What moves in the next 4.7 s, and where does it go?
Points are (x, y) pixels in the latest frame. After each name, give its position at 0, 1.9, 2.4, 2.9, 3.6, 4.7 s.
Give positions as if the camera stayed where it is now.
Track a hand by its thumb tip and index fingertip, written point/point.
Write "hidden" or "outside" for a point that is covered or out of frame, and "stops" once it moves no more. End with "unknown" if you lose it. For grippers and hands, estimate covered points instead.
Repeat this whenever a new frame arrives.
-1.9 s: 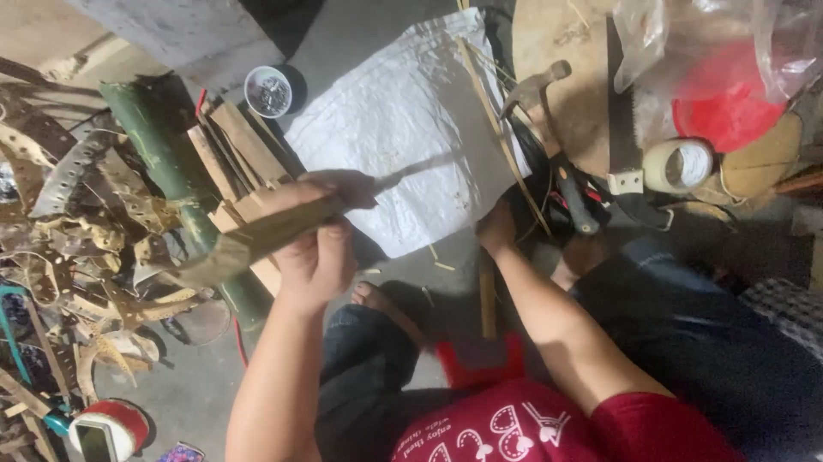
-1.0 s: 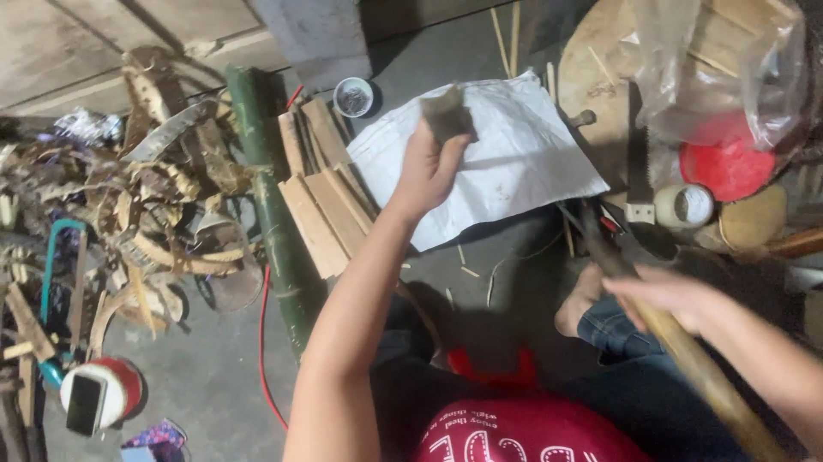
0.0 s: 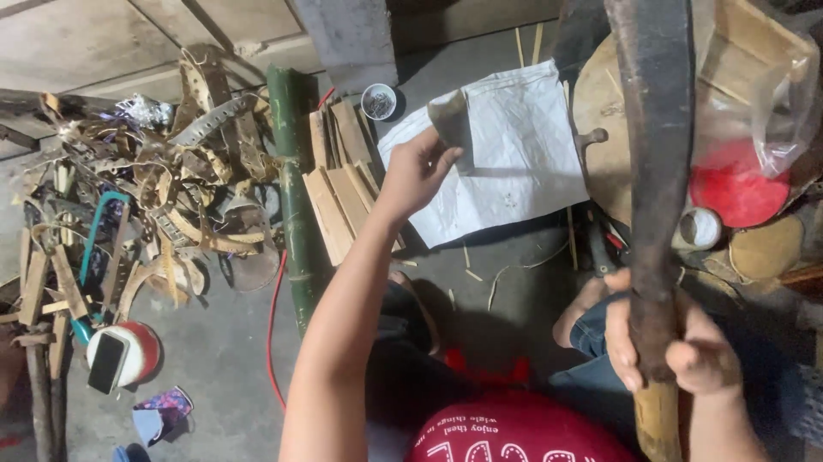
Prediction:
hooked machete with wooden handle: (653, 244) (531, 215) (534, 201) (548, 213) (675, 225) (723, 220)
green split bamboo strip: (453, 128) (477, 144) (484, 140) (482, 158) (579, 243) (631, 255)
white woven sack: (489, 157) (489, 157) (489, 157) (489, 157) (489, 157) (475, 169)
left hand: (458, 151)/(454, 154) outside (391, 129)/(377, 117) (488, 176)/(475, 155) (547, 255)/(536, 244) (480, 229)/(498, 238)
right hand: (683, 357)/(611, 282) (532, 247)/(531, 245) (533, 242)/(534, 245) (548, 257)/(539, 249) (592, 284)/(649, 186) (631, 270)/(642, 241)

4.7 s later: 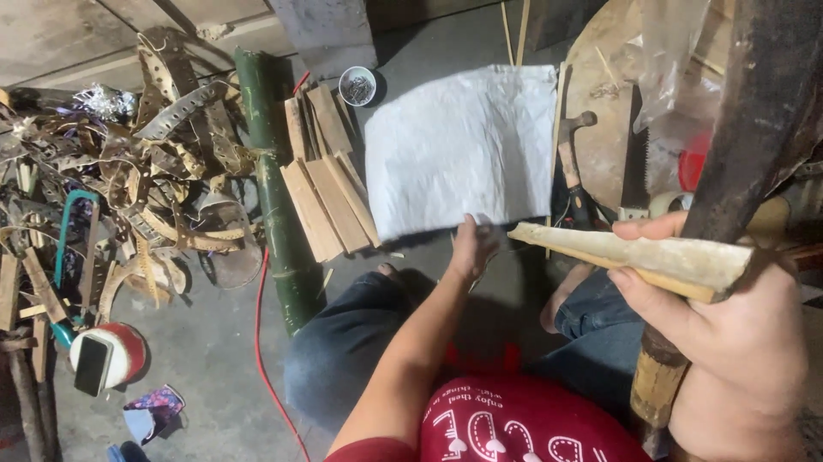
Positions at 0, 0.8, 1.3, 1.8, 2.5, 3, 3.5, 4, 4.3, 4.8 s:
hooked machete with wooden handle: (714, 218) (695, 201) (519, 135) (519, 160) (525, 237) (522, 236) (522, 235) (541, 246) (539, 245) (555, 233)
green split bamboo strip: (617, 254) (600, 253) (496, 180) (484, 179) (470, 184) (476, 187) (476, 188) (488, 207) (489, 205) (485, 184)
left hand: (467, 213)/(485, 223) (465, 234)/(472, 223) (471, 221)/(453, 190) (473, 196)/(472, 175) (472, 196)/(475, 189) (472, 197)/(477, 186) (473, 199)/(476, 185) (474, 201)/(484, 186) (469, 204)/(480, 188) (422, 210)/(416, 198)
right hand: (616, 270)/(629, 239) (601, 272)/(613, 239) (478, 200)/(492, 164) (485, 201)/(497, 142) (541, 302)/(539, 280) (537, 295)/(530, 272) (534, 293)/(528, 270) (544, 312)/(552, 319) (543, 310)/(558, 330) (557, 275)/(547, 267)

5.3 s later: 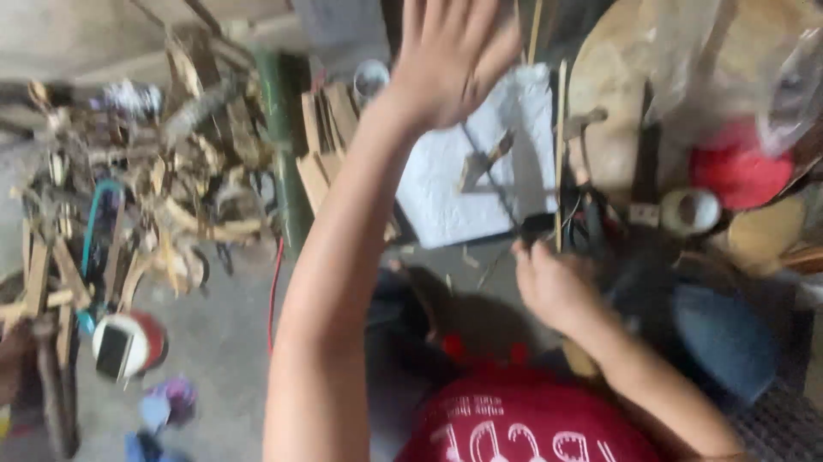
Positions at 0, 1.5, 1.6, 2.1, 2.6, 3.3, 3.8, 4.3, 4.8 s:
hooked machete with wooden handle: (514, 225) (492, 233) (492, 234) (495, 233) (498, 229) (530, 236) (515, 230) (502, 229) (505, 224)
green split bamboo strip: (481, 163) (471, 166) (466, 172) (464, 172) (457, 170) (509, 188) (440, 142) (458, 136) (488, 144)
left hand: (515, 48)/outside (453, 167)/(441, 187) (450, 175)/(434, 193) (447, 159)/(428, 178) (430, 155)/(428, 165) (568, 222)/(472, 125) (515, 203)/(427, 101) (477, 138)/(481, 132) (529, 169)/(530, 113)
right hand: (518, 252)/(536, 267) (495, 256)/(508, 260) (497, 258)/(509, 265) (491, 248)/(503, 273) (492, 228)/(507, 236) (517, 229)/(535, 228) (508, 229)/(513, 217) (500, 234)/(507, 255) (502, 232)/(501, 241)

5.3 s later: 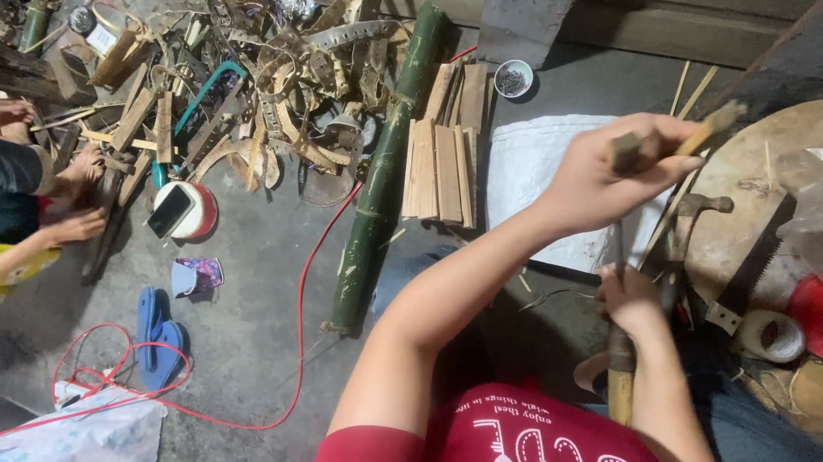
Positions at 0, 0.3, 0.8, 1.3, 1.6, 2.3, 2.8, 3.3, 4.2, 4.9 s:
hooked machete with wooden handle: (620, 267) (636, 264) (702, 252) (678, 269) (767, 287) (678, 298) (680, 321) (680, 321) hidden (672, 332)
green split bamboo strip: (625, 157) (565, 168) (562, 151) (555, 154) (399, 117) (494, 169) (500, 175) (525, 199) (585, 173) (587, 179)
green split bamboo strip: (697, 139) (597, 143) (597, 131) (570, 131) (365, 126) (475, 169) (520, 186) (560, 191) (680, 225) (721, 224)
left hand: (689, 172)/(669, 170) (549, 91)/(531, 124) (457, 72)/(471, 66) (431, 72)/(431, 78) (255, 122)/(261, 115) (390, 88)/(383, 120) (488, 100)/(467, 127) (486, 100)/(508, 90) (553, 158)/(583, 137) (566, 155)/(603, 170)
right hand: (605, 269)/(602, 288) (622, 268)/(609, 272) (702, 252)/(682, 264) (674, 263)/(645, 272) (767, 272)/(738, 280) (660, 298)/(693, 301) (505, 277)/(547, 203) (548, 271)/(531, 258) (612, 285)/(647, 287) (657, 300)/(660, 314)

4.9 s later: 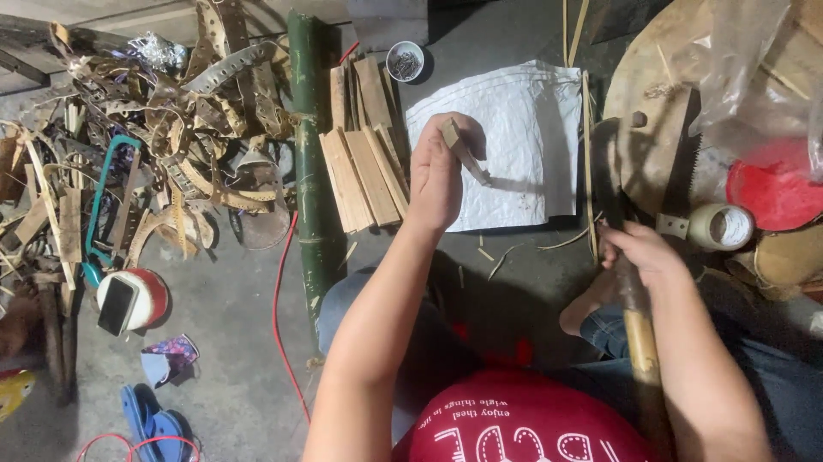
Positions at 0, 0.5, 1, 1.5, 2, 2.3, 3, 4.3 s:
hooked machete with wooden handle: (622, 257) (690, 234) (595, 253) (562, 252) (562, 250) (562, 250) (566, 248) (570, 251)
green split bamboo strip: (465, 154) (484, 154) (514, 177) stops
left hand: (434, 138)/(479, 138) (470, 151)/(498, 160) (499, 178)/(518, 186) (509, 185)/(522, 198) (508, 184)/(523, 197) (508, 184)/(523, 197) (491, 152)/(522, 189) (499, 167)/(514, 186)
right hand: (600, 231)/(607, 244) (690, 239)/(685, 267) (584, 306)/(579, 330) (553, 291)/(531, 259) (554, 291)/(532, 257) (555, 290)/(531, 258) (557, 279)/(537, 255) (564, 288)/(532, 264)

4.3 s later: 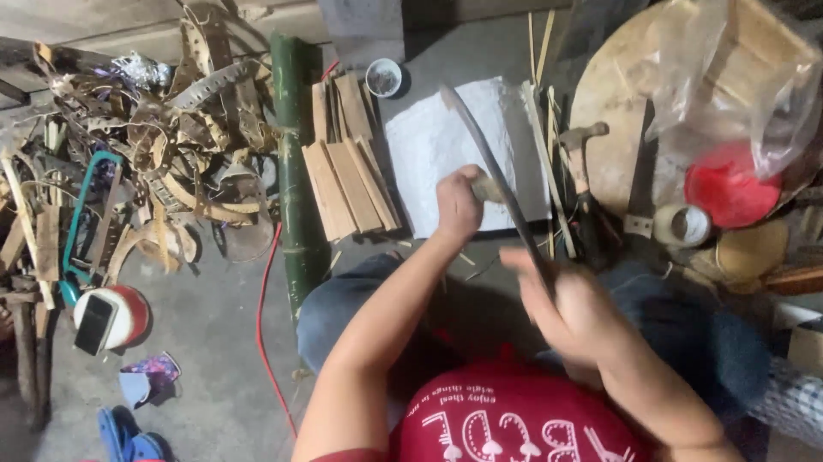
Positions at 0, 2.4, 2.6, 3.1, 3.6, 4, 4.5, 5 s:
hooked machete with wooden handle: (532, 246) (497, 235) (501, 228) (503, 247) (497, 236) (495, 238) (490, 236) (487, 238)
green split bamboo strip: (486, 189) (467, 155) (476, 141) (498, 119) (466, 144) (476, 137) (453, 135) (444, 139)
right hand: (529, 280)/(500, 261) (489, 236)/(479, 238) (490, 229)/(480, 235) (496, 252)/(492, 246) (489, 240)/(493, 245) (487, 240)/(493, 246) stops

